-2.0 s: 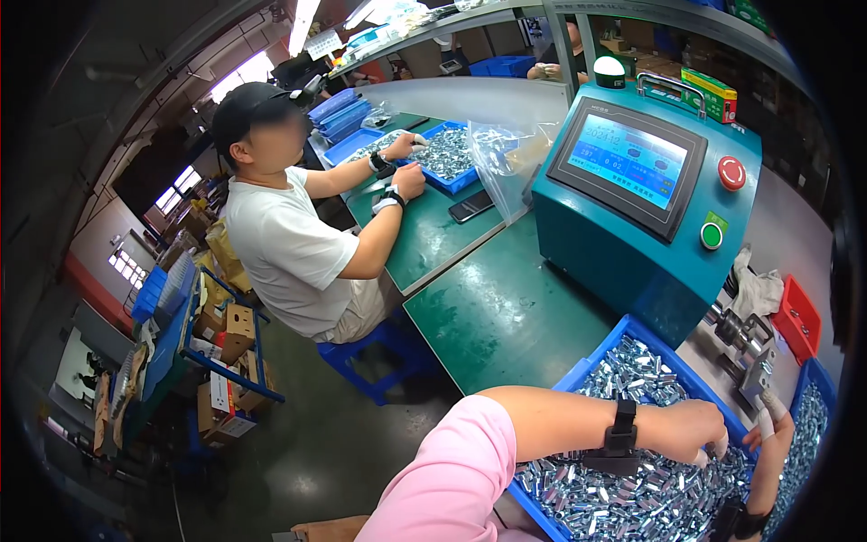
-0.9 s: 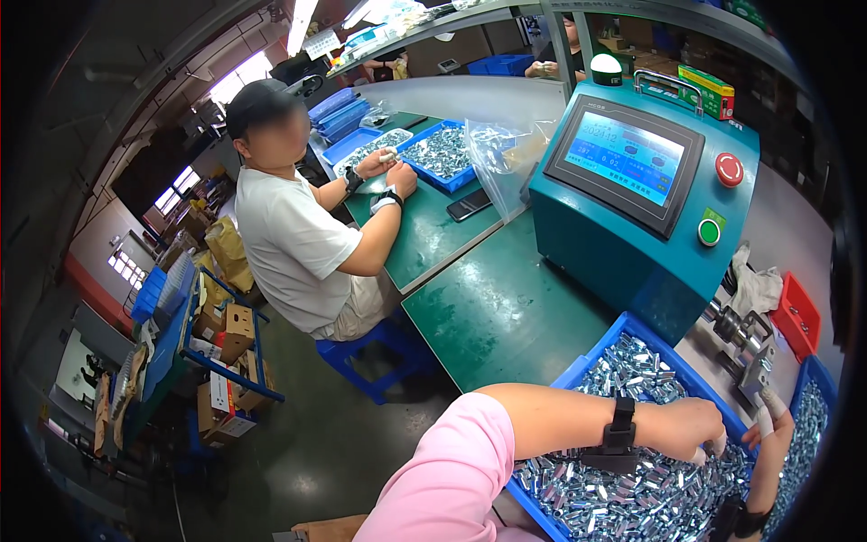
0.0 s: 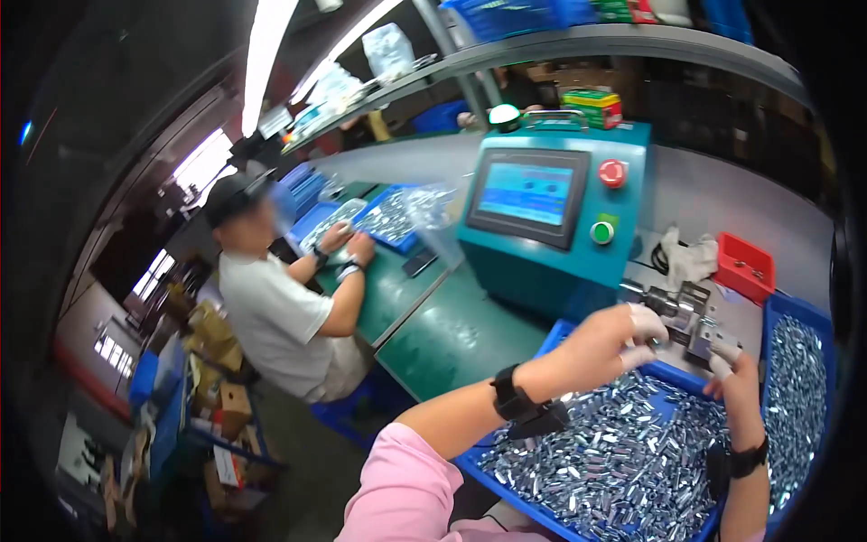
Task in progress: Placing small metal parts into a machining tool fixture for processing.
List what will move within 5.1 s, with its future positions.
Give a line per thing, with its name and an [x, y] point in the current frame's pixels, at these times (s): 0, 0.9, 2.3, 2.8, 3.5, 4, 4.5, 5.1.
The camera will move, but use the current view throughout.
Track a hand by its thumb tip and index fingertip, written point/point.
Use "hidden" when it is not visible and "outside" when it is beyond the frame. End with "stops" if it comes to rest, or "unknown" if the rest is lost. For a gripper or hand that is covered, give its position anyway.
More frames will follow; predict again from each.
small silver metal part: [650, 341] [669, 395] [665, 398] hidden hidden hidden [644, 409] [640, 388]
left hand: [649, 365]/[660, 345] [651, 402]/[668, 384] [656, 405]/[672, 391] [658, 402]/[673, 388] [656, 405]/[672, 391] [646, 406]/[662, 391] [637, 415]/[654, 405] [635, 398]/[652, 380]
right hand: [713, 362]/[707, 350] [723, 350]/[719, 341] [719, 360]/[716, 348] [727, 355]/[724, 344] [730, 356]/[727, 343] [709, 352]/[703, 344] [684, 383]/[686, 348] [673, 391]/[681, 343]

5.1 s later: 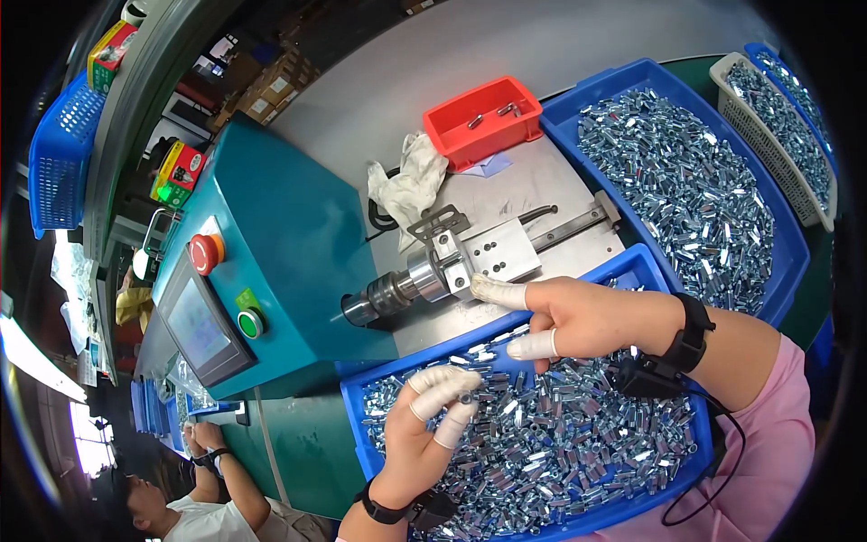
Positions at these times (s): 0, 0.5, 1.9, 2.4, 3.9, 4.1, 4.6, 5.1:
sliding metal fixture block: [493, 257] [491, 259] [502, 252] [517, 251] [461, 280] [466, 275] [450, 305] [459, 299]
small silver metal part: [467, 397] [446, 359] [448, 354] [470, 246] hidden hidden hidden hidden
small silver metal part: hidden hidden hidden hidden hidden [500, 362] [483, 345] hidden
left hand: [474, 407]/[474, 377] [452, 375]/[434, 339] [449, 359]/[442, 338] [464, 254]/[461, 240] [500, 388]/[494, 374] [502, 382]/[500, 354] [480, 357]/[481, 332] [479, 328]/[474, 301]
right hand: [515, 356]/[479, 287] [524, 301]/[503, 254] [493, 205]/[491, 206] [504, 196]/[496, 191] [509, 285]/[485, 273] [516, 284]/[490, 269] [527, 268]/[509, 240] [500, 209]/[519, 215]

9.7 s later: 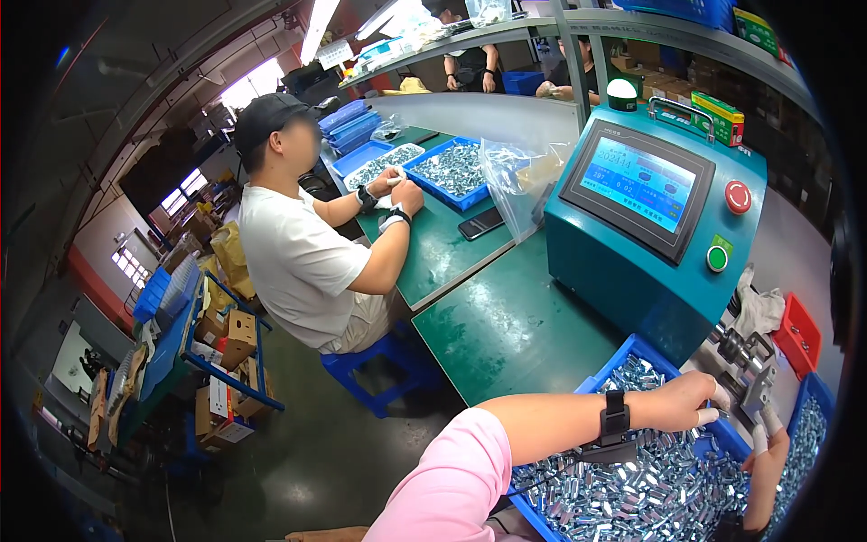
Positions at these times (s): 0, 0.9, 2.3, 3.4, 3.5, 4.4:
sliding metal fixture block: [757, 390] [757, 390] [771, 416] [777, 413] [776, 413] [769, 402]
small silver metal part: [718, 410] [721, 415] [577, 267] [751, 366] [752, 365] hidden
right hand: [761, 428]/[767, 409] [754, 431]/[759, 411] [738, 414]/[746, 391] [739, 412]/[740, 406] [741, 412]/[742, 402] [729, 442]/[742, 400]

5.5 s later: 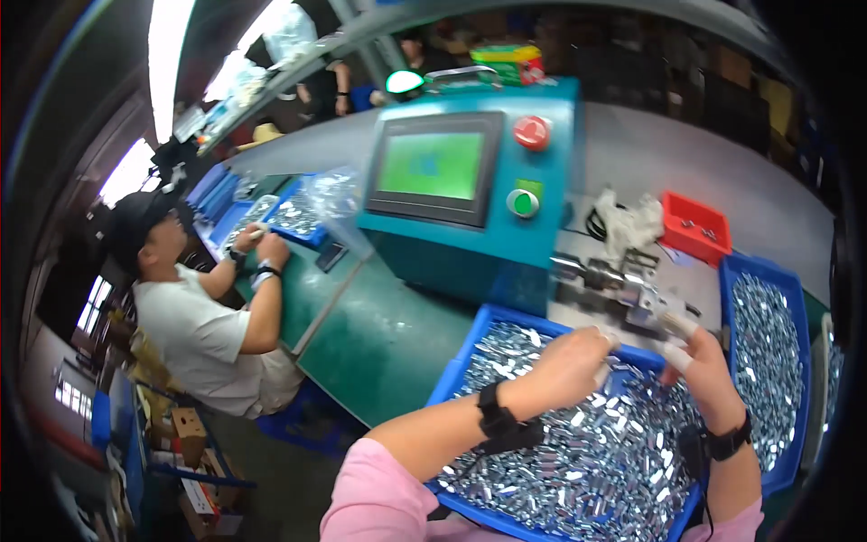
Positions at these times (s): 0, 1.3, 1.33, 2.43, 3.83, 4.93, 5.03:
small silver metal part: [611, 360] [631, 352] [633, 352] [655, 291] hidden hidden hidden
small silver metal part: hidden hidden hidden hidden [596, 365] [596, 311] [598, 310]
left hand: [601, 364]/[607, 350] [615, 355]/[623, 349] [616, 355]/[623, 349] [640, 292]/[649, 283] [588, 378]/[591, 364] [591, 321]/[593, 302] [593, 321]/[595, 301]
right hand: [662, 348]/[659, 316] [763, 304]/[773, 304] [756, 296]/[767, 299] [659, 301]/[651, 329] [656, 319]/[643, 330] [655, 294]/[665, 310] [646, 286]/[666, 301]

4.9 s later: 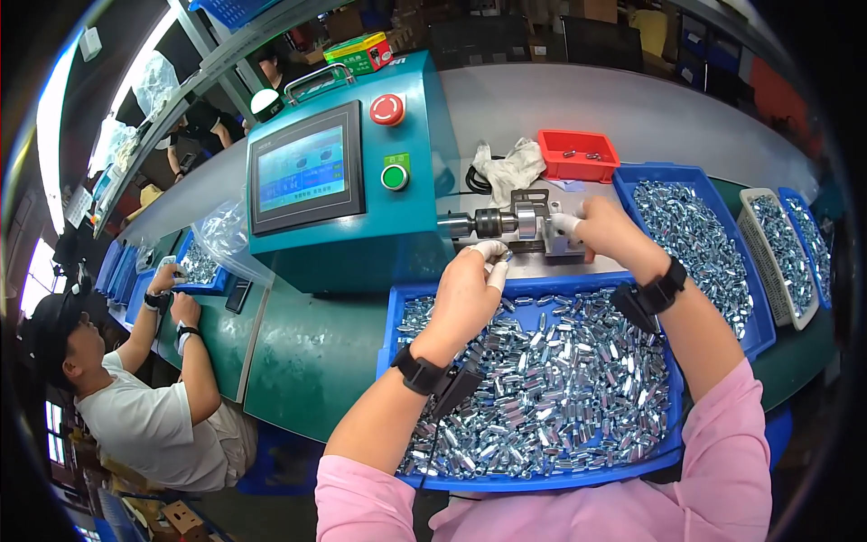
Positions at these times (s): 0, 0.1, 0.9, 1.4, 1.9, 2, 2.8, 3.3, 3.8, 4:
small silver metal part: [505, 256] [506, 254] [514, 266] [550, 222] hidden hidden hidden hidden hidden hidden
small silver metal part: hidden hidden hidden hidden hidden hidden hidden [538, 290] [545, 273] [546, 272]
left hand: [503, 267]/[500, 249] [505, 266]/[501, 248] [511, 271]/[512, 253] [541, 226]/[546, 213] [546, 250]/[544, 232] [537, 292]/[534, 268] [521, 321]/[519, 310] [538, 303]/[530, 293] [537, 285]/[538, 276] [537, 285]/[539, 277]
right hand: [558, 222]/[574, 235] [547, 218]/[573, 226] [574, 202]/[582, 232] [574, 205]/[578, 233] [573, 213]/[577, 234] [569, 220]/[574, 239] [559, 253]/[545, 248] [573, 241]/[560, 237] [583, 216]/[588, 230] [564, 210]/[586, 220]

